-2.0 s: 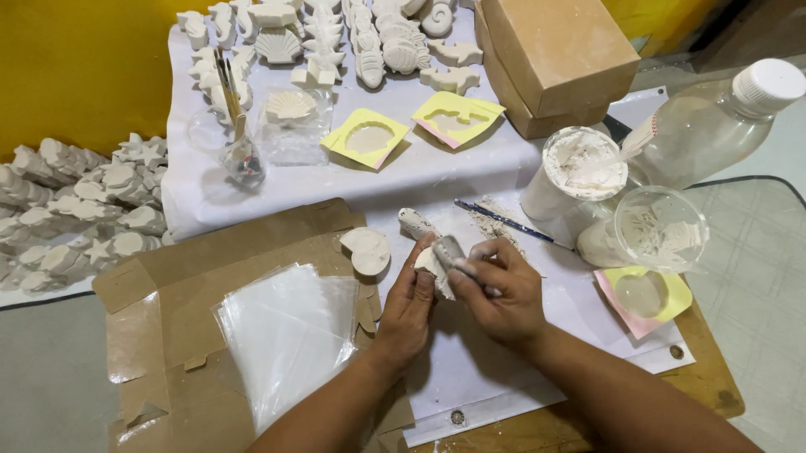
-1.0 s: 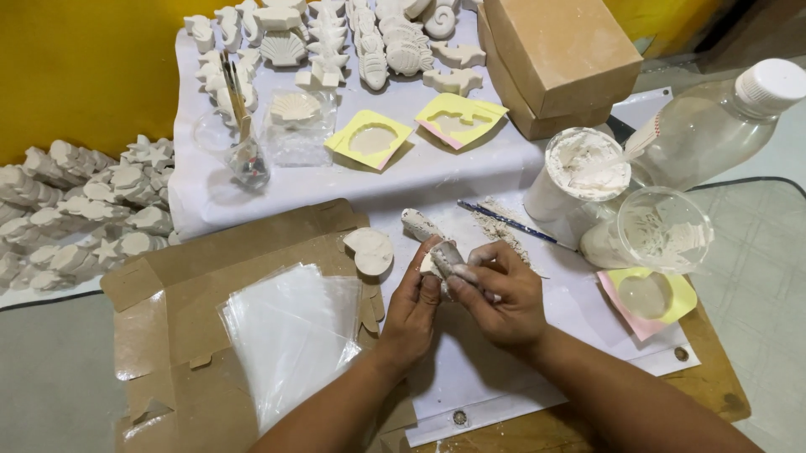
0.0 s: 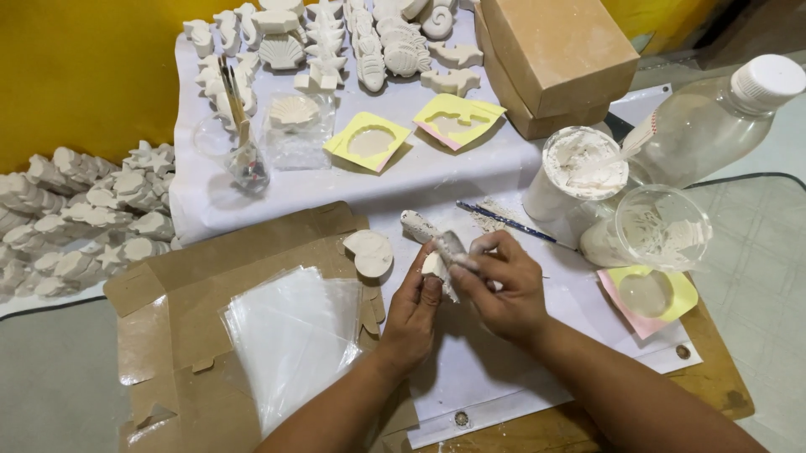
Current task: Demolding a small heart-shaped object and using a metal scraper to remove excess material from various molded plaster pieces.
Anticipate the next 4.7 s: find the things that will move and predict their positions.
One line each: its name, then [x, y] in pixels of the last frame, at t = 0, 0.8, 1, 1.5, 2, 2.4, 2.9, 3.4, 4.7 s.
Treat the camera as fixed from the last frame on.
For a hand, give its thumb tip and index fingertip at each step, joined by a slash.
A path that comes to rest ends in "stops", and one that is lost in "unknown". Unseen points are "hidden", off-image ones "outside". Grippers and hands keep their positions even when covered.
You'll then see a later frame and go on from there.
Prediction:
white plaster shell-shaped cast: [437, 272] [435, 274] [442, 273] [444, 274] [443, 273] [434, 272] [429, 269] [420, 279] [419, 282]
metal scraper: [462, 259] [458, 269] [469, 252] [469, 248] [468, 253] [457, 277] [452, 284] [436, 302] [430, 315]
left hand: [433, 284]/[431, 247] [426, 281]/[429, 241] [430, 283]/[433, 242] [433, 281]/[437, 241] [432, 282]/[435, 241] [422, 277]/[429, 236] [410, 268]/[444, 268] [381, 265]/[422, 250] [384, 258]/[437, 258]
right hand: [455, 268]/[452, 258] [453, 280]/[452, 274] [463, 259]/[463, 252] [463, 254]/[462, 246] [462, 259]/[461, 253] [452, 287]/[450, 283] [449, 299]/[446, 285] [440, 318]/[431, 305] [430, 327]/[425, 325]

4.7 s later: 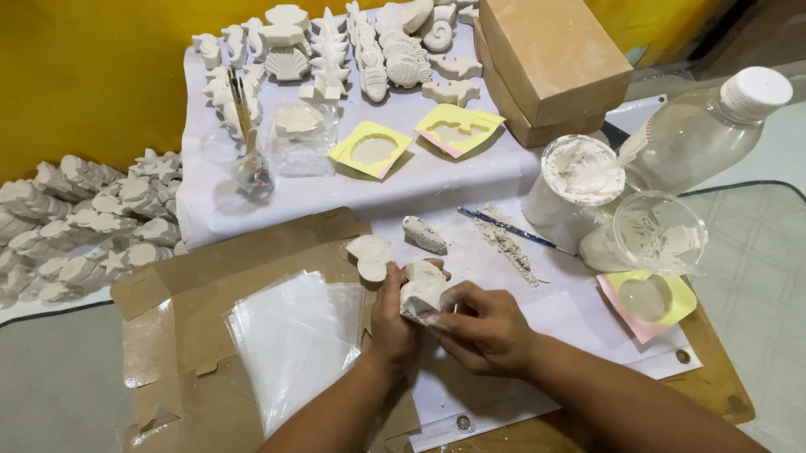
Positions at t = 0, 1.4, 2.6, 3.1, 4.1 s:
metal scraper: [433, 318] [442, 298] [431, 301] [445, 290] [442, 303]
left hand: [388, 263]/[439, 263] [392, 271]/[425, 243] [405, 276]/[436, 252] [387, 269]/[423, 247] [388, 268]/[432, 252]
right hand: [433, 330]/[428, 328] [444, 305]/[439, 306] [435, 310]/[431, 311] [446, 297]/[440, 296] [444, 316]/[434, 305]

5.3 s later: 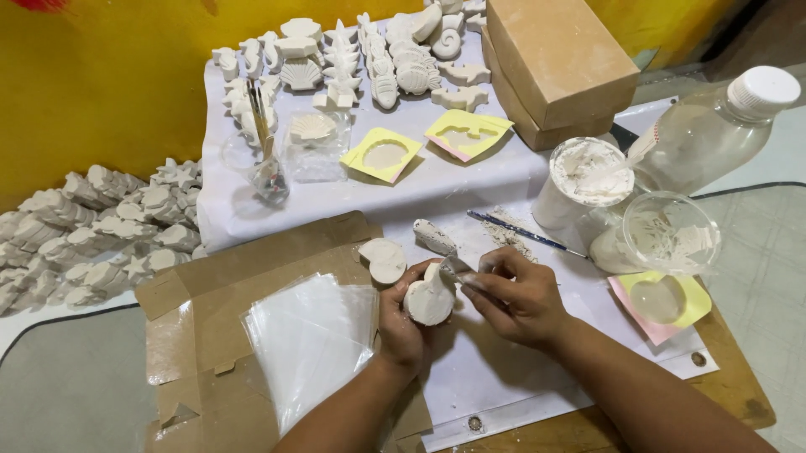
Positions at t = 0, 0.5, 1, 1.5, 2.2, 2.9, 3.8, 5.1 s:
metal scraper: [467, 278] [449, 306] [458, 293] [459, 286] [454, 290] [462, 297] [459, 299] [460, 290]
left hand: [405, 276]/[443, 254] [378, 266]/[443, 259] [385, 265]/[443, 261] [383, 266]/[444, 258] [381, 265]/[444, 257] [379, 267]/[439, 259] [389, 267]/[441, 256] [404, 270]/[447, 254]
right hand: [472, 285]/[465, 286] [453, 317]/[440, 306] [461, 303]/[452, 293] [459, 296]/[450, 281] [455, 305]/[449, 293] [466, 309]/[457, 299] [454, 314]/[453, 305] [451, 302]/[452, 296]

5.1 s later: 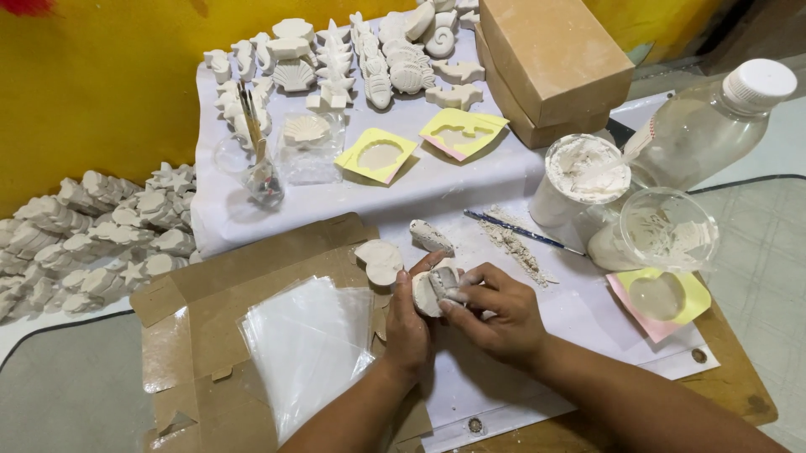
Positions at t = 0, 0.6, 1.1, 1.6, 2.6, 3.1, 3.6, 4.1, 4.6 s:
metal scraper: [456, 292] [458, 292] [466, 271] [454, 293] [464, 273] [457, 282] [456, 280] [464, 274] [453, 299]
right hand: [446, 304]/[448, 297] [447, 302]/[449, 298] [455, 280]/[459, 270] [444, 305]/[444, 297] [455, 281]/[454, 274] [449, 294]/[447, 280] [448, 291]/[448, 278] [459, 281]/[460, 276] [454, 316]/[449, 303]

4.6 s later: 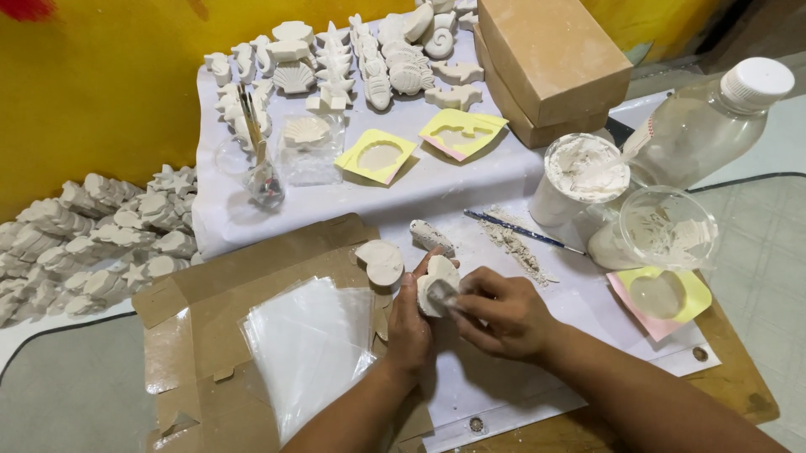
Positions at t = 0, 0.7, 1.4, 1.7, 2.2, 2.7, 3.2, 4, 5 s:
white plaster shell-shaped cast: [436, 284] [437, 291] [430, 285] [423, 283] [413, 279] [396, 275] [413, 277] [425, 287] [430, 292]
metal scraper: [453, 299] [460, 277] [482, 262] [495, 237] [479, 249] [466, 252] stops
left hand: [404, 275]/[439, 249] [406, 275]/[441, 248] [394, 274]/[430, 247] [389, 274]/[427, 249] [388, 286]/[400, 247] [384, 294]/[369, 254] [400, 291]/[391, 250] [385, 278]/[429, 249] [389, 277]/[443, 259]
right hand: [454, 317]/[449, 304] [456, 289]/[456, 278] [477, 273]/[477, 258] [496, 242]/[497, 229] [483, 258]/[476, 233] [533, 231]/[544, 243] [532, 242]/[526, 234] [501, 222]/[506, 243] [505, 212]/[506, 251]

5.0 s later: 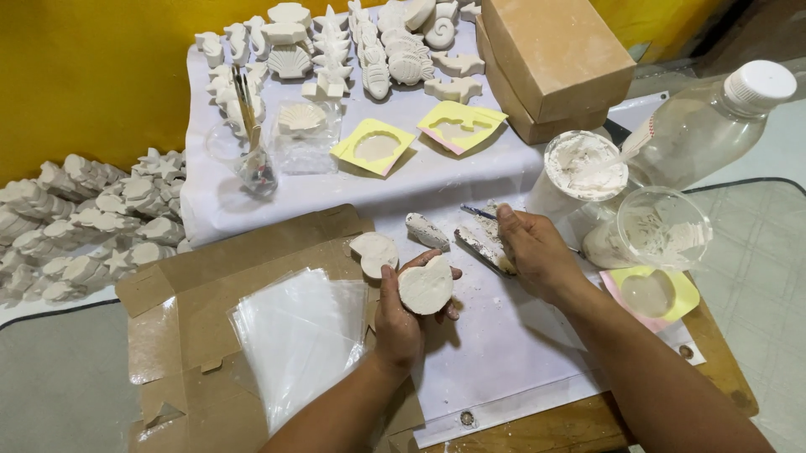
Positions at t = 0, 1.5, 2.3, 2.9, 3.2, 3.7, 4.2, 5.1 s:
white plaster shell-shaped cast: [426, 286] [422, 275] [420, 271] [424, 268] [421, 269] [421, 270] [422, 273] [423, 277]
small plaster-coated stick: [500, 214] [471, 248] [452, 242] [446, 253] [436, 274] [434, 279] [446, 257] [441, 252]
left hand: [385, 269]/[440, 252] [390, 267]/[442, 257] [388, 264]/[433, 253] [391, 267]/[441, 270] [391, 265]/[436, 258] [389, 269]/[436, 251] [389, 271]/[443, 274] [381, 265]/[445, 267]
right hand: [503, 207]/[502, 246] [470, 254]/[466, 247] [467, 253]/[463, 248] [460, 267]/[453, 253] [450, 287]/[443, 273] [452, 293]/[441, 281] [458, 270]/[454, 259] [469, 258]/[455, 250]

